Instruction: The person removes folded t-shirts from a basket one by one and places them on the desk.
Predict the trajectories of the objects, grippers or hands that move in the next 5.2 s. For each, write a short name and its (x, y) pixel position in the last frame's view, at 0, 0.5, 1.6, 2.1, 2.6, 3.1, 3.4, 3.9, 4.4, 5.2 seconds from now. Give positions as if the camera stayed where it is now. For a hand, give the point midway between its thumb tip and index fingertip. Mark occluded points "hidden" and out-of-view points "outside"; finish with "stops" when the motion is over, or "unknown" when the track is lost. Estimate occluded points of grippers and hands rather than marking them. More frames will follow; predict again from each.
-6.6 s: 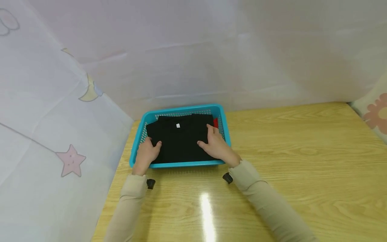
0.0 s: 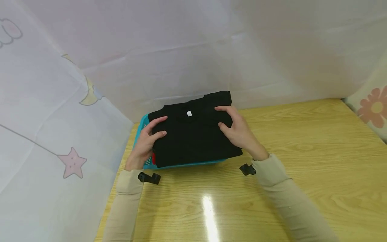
folded black t-shirt: (194, 131) (206, 132) (233, 127) (244, 126) (254, 126) (263, 127) (267, 128) (268, 131) (269, 133) (270, 134)
left hand: (170, 124) (183, 128) (208, 122) (220, 121) (229, 120) (239, 124) (243, 126) (246, 129) (248, 131) (249, 133)
right hand: (221, 116) (234, 116) (266, 112) (279, 111) (289, 110) (300, 112) (303, 114) (304, 118) stops

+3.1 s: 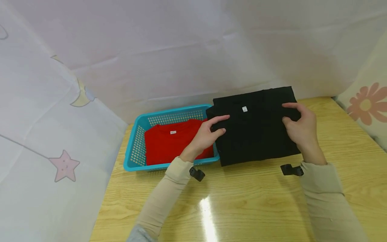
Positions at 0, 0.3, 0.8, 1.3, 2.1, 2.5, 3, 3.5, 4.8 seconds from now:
folded black t-shirt: (255, 126) (259, 127) (260, 130) (261, 132) (262, 133) (262, 134) (262, 135) (263, 135) (261, 138)
left hand: (231, 123) (236, 126) (239, 128) (240, 130) (242, 133) (243, 133) (242, 133) (239, 132) (190, 133)

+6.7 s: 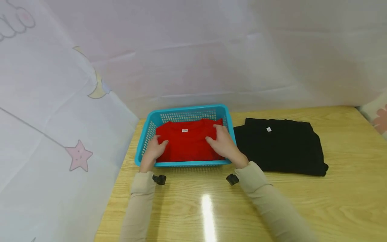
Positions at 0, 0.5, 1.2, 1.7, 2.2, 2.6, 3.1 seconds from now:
left hand: (167, 138) (165, 138) (163, 136) (164, 135) (160, 134) (164, 138) (162, 135)
right hand: (215, 131) (214, 136) (212, 140) (212, 139) (211, 140) (207, 142) (210, 135)

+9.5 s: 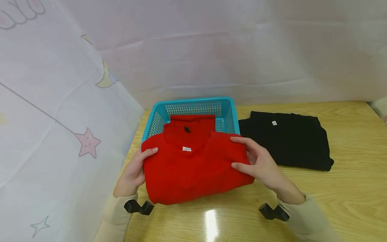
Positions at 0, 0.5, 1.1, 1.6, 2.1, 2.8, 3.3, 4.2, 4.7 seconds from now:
folded red t-shirt with white label: (197, 168) (197, 182) (208, 196) (204, 197) (204, 196) (204, 193) stops
left hand: (162, 146) (167, 162) (181, 172) (179, 170) (172, 170) (172, 171) (189, 187) (187, 183) (174, 150)
right hand: (235, 153) (233, 174) (239, 190) (237, 195) (241, 195) (238, 183) (234, 186) (233, 185) (228, 171)

